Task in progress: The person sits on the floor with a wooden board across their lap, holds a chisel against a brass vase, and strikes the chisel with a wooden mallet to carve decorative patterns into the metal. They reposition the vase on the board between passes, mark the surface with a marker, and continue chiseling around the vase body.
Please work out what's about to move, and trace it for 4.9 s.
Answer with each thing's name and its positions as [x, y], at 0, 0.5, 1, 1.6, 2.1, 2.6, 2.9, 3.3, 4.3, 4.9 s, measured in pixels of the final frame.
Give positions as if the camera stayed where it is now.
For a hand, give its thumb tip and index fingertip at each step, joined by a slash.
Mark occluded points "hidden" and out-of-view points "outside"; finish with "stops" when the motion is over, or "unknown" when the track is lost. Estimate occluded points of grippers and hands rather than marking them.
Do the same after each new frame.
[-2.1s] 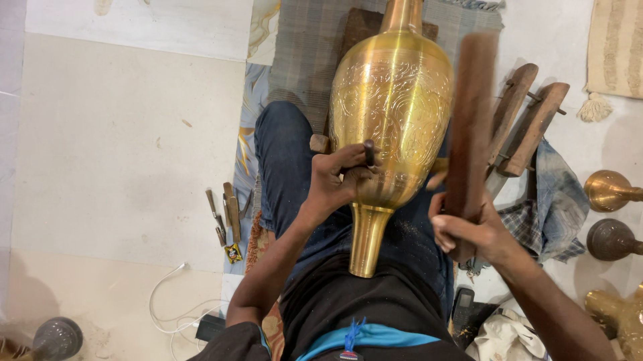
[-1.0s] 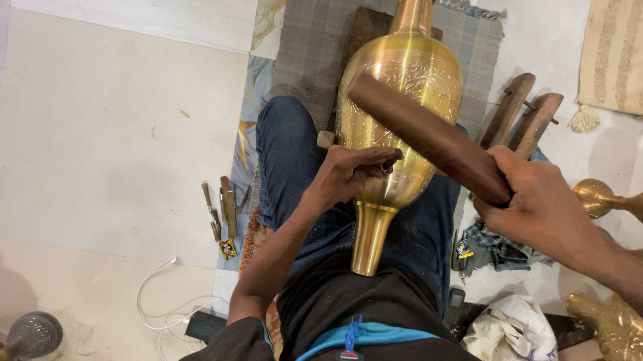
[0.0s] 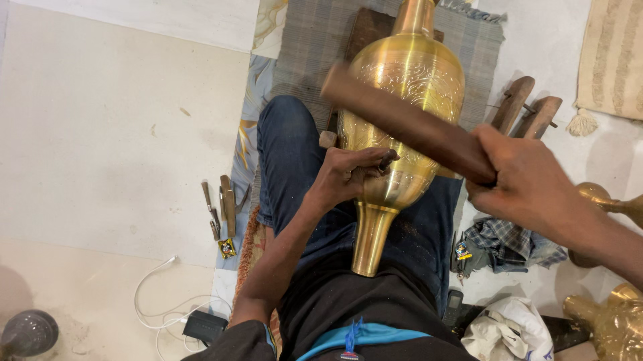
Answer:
wooden mallet: [414, 127] [407, 148] [399, 142] [404, 144] [398, 138] [388, 119] [386, 141] [383, 114] [369, 133] [366, 140]
small metal chisel: [388, 160] [381, 165] [378, 162] [374, 163] [371, 158] [369, 158] [365, 161] [363, 156] [361, 157] [358, 162]
left hand: [378, 171]/[387, 148] [374, 165]/[381, 153] [371, 162]/[382, 147] [368, 161]/[377, 150] [368, 160]/[373, 149] [360, 160]/[375, 148] [359, 161]/[368, 146] [364, 162]/[366, 150] [352, 161]/[368, 144] [351, 159]/[361, 141]
right hand: [475, 191]/[479, 159] [471, 187]/[476, 154] [462, 185]/[468, 157] [474, 184]/[478, 157] [476, 176]/[476, 152] [462, 174]/[463, 141] [458, 177]/[458, 146] [454, 177]/[458, 150] [447, 162]/[445, 142] [438, 156]/[432, 135]

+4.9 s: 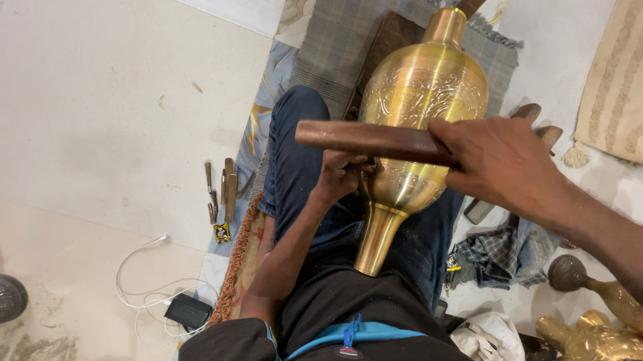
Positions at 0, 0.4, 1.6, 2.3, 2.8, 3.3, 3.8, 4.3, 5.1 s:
wooden mallet: [384, 141] [382, 143] [361, 119] [350, 115] [397, 75] [465, 210] [444, 207] [441, 192] [469, 167]
small metal chisel: [369, 162] [366, 164] [360, 151] [357, 150] [330, 140] [439, 157] [429, 171] [418, 173] [418, 173]
large engraved brass vase: [421, 125] [421, 125] [421, 125] [421, 125] [421, 125] [417, 128] [410, 129] stops
left hand: [361, 159]/[375, 143] [364, 157]/[372, 156] [361, 158]/[370, 147] [360, 159]/[368, 147] [345, 156]/[336, 137] [434, 185]/[446, 155] [414, 182]/[432, 157] [404, 180]/[422, 161] [389, 188]/[420, 162]
right hand: [454, 167]/[450, 146] [455, 162]/[449, 140] [436, 153]/[430, 131] [425, 149]/[418, 131] [423, 153]/[432, 128] [433, 241]/[441, 240] [421, 232]/[433, 233] [428, 223]/[439, 220] [489, 224]/[498, 206]

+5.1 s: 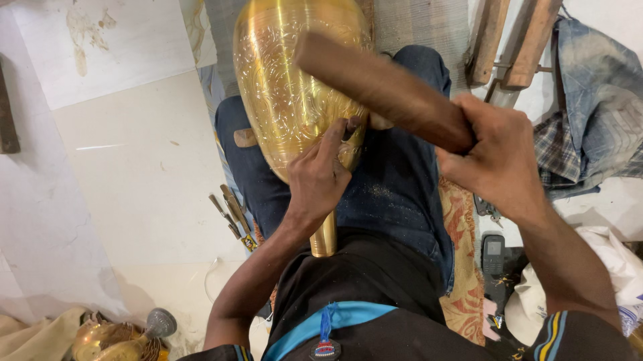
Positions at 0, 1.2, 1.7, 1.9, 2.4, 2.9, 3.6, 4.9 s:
wooden mallet: [390, 95] [346, 114] [349, 119] [352, 123] [342, 117] [347, 119] [356, 84] [342, 122]
small metal chisel: [351, 126] [344, 139] [343, 143] [343, 145] [341, 141] [343, 142] [348, 133] [340, 145]
left hand: [331, 156]/[339, 117] [333, 163]/[334, 120] [338, 169]/[337, 123] [337, 160]/[337, 126] [335, 162]/[334, 124] [336, 163]/[335, 124] [333, 163]/[335, 123] [333, 167]/[331, 125]
right hand: [447, 150]/[450, 123] [416, 142]/[420, 116] [423, 138]/[429, 116] [429, 137]/[430, 120] [422, 145]/[427, 122] [425, 142]/[429, 121] [411, 144]/[422, 126] [414, 139]/[420, 119]

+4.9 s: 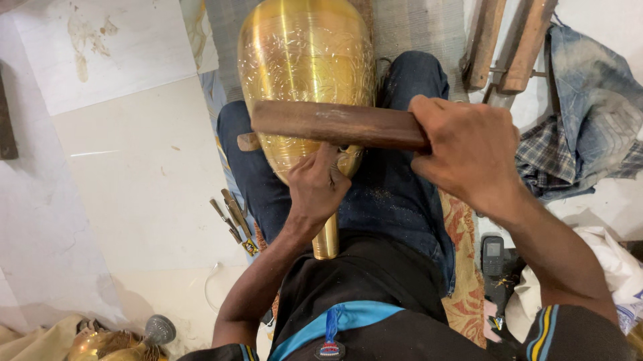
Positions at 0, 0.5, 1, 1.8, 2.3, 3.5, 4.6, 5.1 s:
wooden mallet: [345, 125] [342, 120] [341, 115] [331, 129] [332, 133] [318, 93] [317, 133] [326, 128]
small metal chisel: [343, 148] [342, 147] [341, 144] [337, 152] [334, 157] [330, 144] [325, 160] [325, 156]
left hand: [335, 170]/[334, 128] [334, 171]/[334, 131] [334, 171]/[332, 127] [330, 169]/[331, 128] [325, 166]/[329, 133] [324, 168]/[317, 134] stops
right hand: [415, 142]/[421, 122] [412, 148]/[418, 123] [414, 143]/[421, 125] [406, 135]/[412, 124] [411, 138]/[412, 121] [394, 142]/[406, 124] [391, 147]/[398, 127] [402, 152]/[411, 127]

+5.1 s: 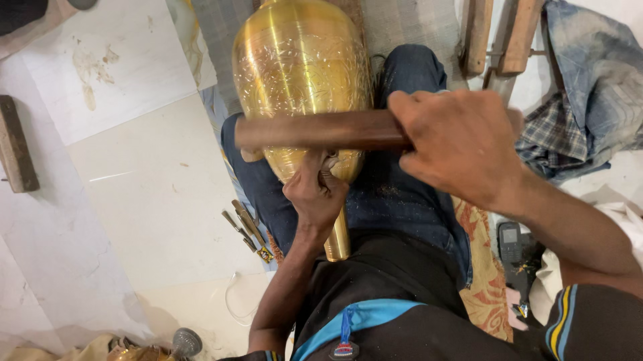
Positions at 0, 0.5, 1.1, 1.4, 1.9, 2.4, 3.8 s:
wooden mallet: [327, 131] [443, 141] [396, 115] [337, 131] [324, 150] [270, 136] [320, 132]
small metal chisel: [329, 158] [290, 151] [325, 156] [330, 163] hidden hidden [329, 165]
left hand: [329, 170]/[322, 140] [312, 167]/[295, 145] [324, 156]/[320, 142] [322, 173]/[318, 144] [331, 171]/[332, 173] [328, 176]/[330, 168] [324, 171]/[321, 144]
right hand: [404, 147]/[411, 122] [417, 172]/[427, 156] [411, 161]/[423, 142] [405, 166]/[401, 131] [427, 145]/[413, 114] [407, 146]/[405, 115] [424, 135]/[420, 112]

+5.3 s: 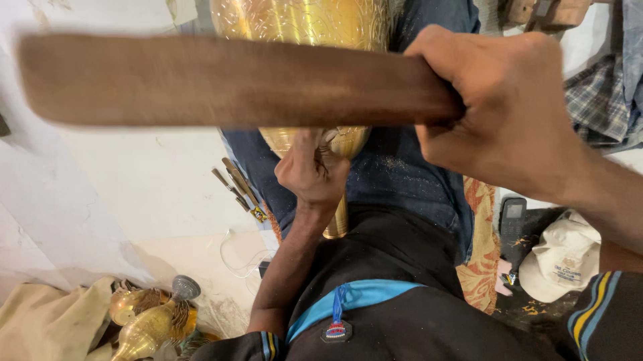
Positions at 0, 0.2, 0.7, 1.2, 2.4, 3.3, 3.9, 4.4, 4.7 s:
wooden mallet: [246, 84] [314, 117] [280, 99] [270, 85] [276, 86] [268, 80] [297, 100] [297, 98] [280, 68]
small metal chisel: [327, 138] [322, 145] [326, 137] [329, 132] [330, 130] [330, 132] [329, 136] [329, 138] [334, 123]
right hand: [424, 112]/[421, 80] [436, 115]/[436, 90] [416, 114]/[411, 79] [424, 118]/[420, 82] [425, 119]/[419, 82] [427, 113]/[431, 90] [434, 126]/[428, 91] [431, 119]/[425, 91] [408, 117]/[418, 82]

